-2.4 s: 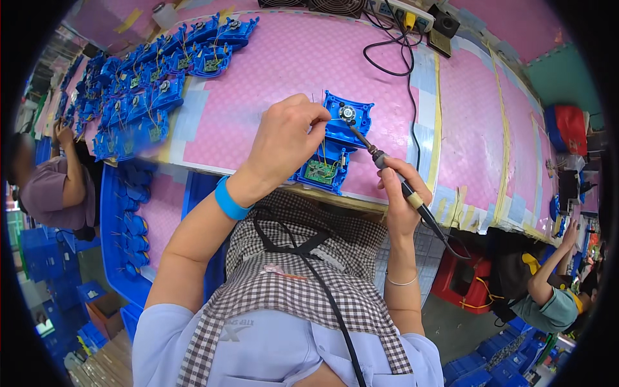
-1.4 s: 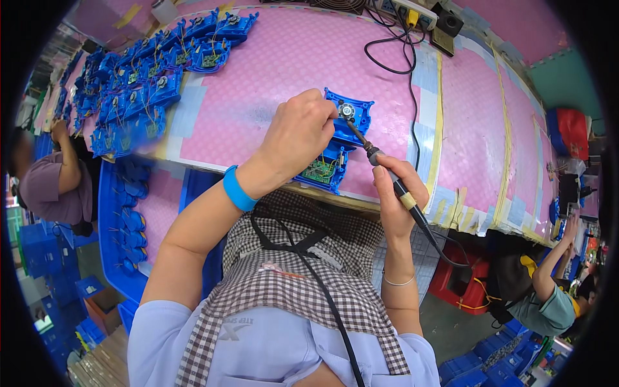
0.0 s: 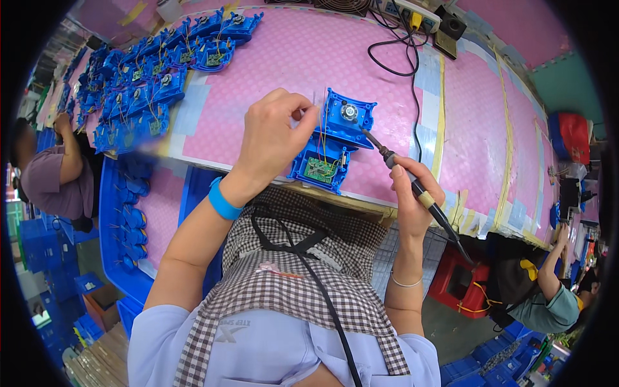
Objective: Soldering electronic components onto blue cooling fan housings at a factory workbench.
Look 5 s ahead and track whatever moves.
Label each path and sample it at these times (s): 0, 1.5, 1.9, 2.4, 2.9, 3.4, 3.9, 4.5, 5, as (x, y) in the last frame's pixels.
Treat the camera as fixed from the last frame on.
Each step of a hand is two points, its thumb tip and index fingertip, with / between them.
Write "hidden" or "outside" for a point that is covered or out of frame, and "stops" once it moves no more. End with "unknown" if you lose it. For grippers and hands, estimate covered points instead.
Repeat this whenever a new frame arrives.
soldering iron: (404, 174) (408, 178) (416, 174) (408, 177) (394, 171) (409, 175) (422, 181) (215, 127) (402, 113)
blue two-part housing with circuit board: (334, 143) (334, 143) (334, 143) (334, 143) (334, 143) (334, 143) (334, 143) (190, 112) (191, 106)
left hand: (318, 112)/(312, 107) (346, 131)/(345, 126) (344, 124)/(343, 119) (334, 119)/(329, 109) (336, 126)/(335, 120) (336, 124)/(336, 118) (335, 122)/(336, 117) (137, 177)/(149, 175) (129, 238)/(130, 246)
right hand: (394, 168)/(396, 159) (399, 171)/(401, 161) (404, 174)/(409, 162) (397, 171)/(399, 160) (381, 165)/(384, 155) (399, 171)/(402, 161) (410, 180)/(404, 170) (202, 148)/(202, 117) (371, 93)/(379, 107)

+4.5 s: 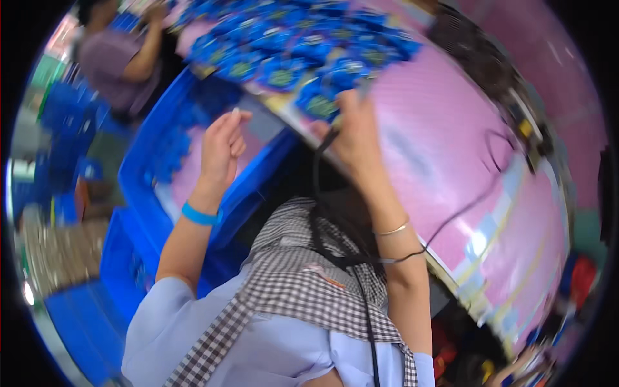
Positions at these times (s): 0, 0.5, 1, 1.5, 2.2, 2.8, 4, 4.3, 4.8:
soldering iron: (346, 118) (493, 205) (480, 197) (492, 205) (473, 195) (466, 187) (459, 224) (460, 224) (471, 228)
blue two-part housing with circuit board: hidden (171, 161) (175, 165) (379, 165) (441, 160) (428, 175) stops
left hand: (233, 112)/(247, 118) (163, 156)/(158, 164) (181, 152)/(166, 156) (349, 170)/(349, 131) (448, 115)/(434, 125) (404, 185)/(380, 181) (428, 154)/(432, 147) (433, 156)/(435, 151) (439, 164)/(444, 158)
right hand: (320, 128)/(342, 102) (481, 176)/(479, 189) (467, 180)/(466, 192) (463, 183)/(481, 194) (439, 190)/(454, 198) (451, 181)/(460, 188) (455, 212)/(459, 203) (455, 213)/(459, 205) (465, 214)/(468, 208)

